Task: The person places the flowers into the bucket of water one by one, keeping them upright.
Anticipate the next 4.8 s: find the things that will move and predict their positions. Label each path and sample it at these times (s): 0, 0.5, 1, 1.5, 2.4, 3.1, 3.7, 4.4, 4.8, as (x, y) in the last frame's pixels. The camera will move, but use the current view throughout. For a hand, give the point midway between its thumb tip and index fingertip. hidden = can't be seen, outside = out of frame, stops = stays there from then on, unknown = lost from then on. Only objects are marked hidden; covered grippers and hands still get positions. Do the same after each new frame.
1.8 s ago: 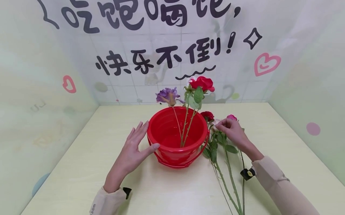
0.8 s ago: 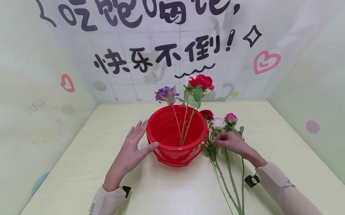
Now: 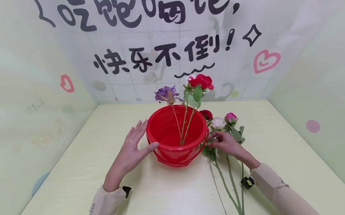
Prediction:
dark red carnation: (206, 115) (206, 115) (206, 115) (204, 113) (215, 98) (233, 70) (234, 44) (251, 41) (244, 52)
right hand: (203, 142) (201, 140) (200, 141) (201, 138) (209, 124) (219, 101) (215, 80) (221, 69) (215, 80)

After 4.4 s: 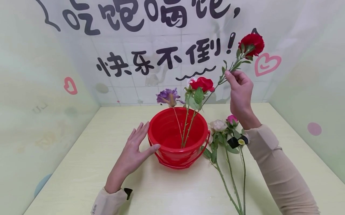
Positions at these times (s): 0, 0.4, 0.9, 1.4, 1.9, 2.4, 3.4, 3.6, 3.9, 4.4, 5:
dark red carnation: (252, 45) (245, 55) (235, 67) (226, 75) (226, 80) (225, 81) (228, 86) stops
right hand: (221, 72) (216, 82) (209, 96) (202, 105) (201, 109) (200, 108) (200, 110) (200, 110) (200, 111) (202, 111) (211, 114)

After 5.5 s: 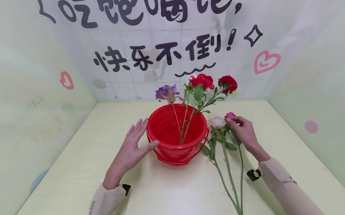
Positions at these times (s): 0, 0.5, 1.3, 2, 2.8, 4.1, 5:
bright pink rose: (230, 116) (230, 116) (230, 116) (230, 116) (230, 117) (233, 111) (254, 82)
right hand: (223, 119) (230, 131) (237, 143) (234, 147) (232, 148) (234, 141) (248, 117)

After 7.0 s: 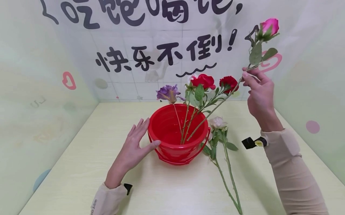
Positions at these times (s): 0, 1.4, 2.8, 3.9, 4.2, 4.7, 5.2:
bright pink rose: (270, 28) (233, 50) (226, 61) (230, 67) (231, 68) (233, 69) (234, 69)
right hand: (237, 71) (207, 94) (200, 105) (201, 107) stops

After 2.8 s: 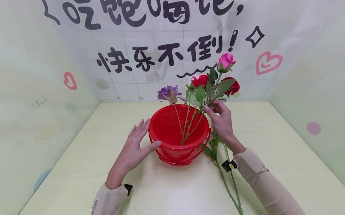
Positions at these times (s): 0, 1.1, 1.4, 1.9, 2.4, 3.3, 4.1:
bright pink rose: (226, 62) (231, 68) (232, 68) stops

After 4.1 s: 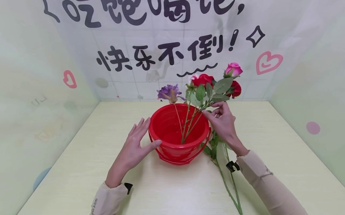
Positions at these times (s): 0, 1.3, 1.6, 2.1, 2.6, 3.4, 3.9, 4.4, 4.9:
right hand: (203, 109) (230, 124) (226, 132) (223, 141) (222, 145) (219, 148) stops

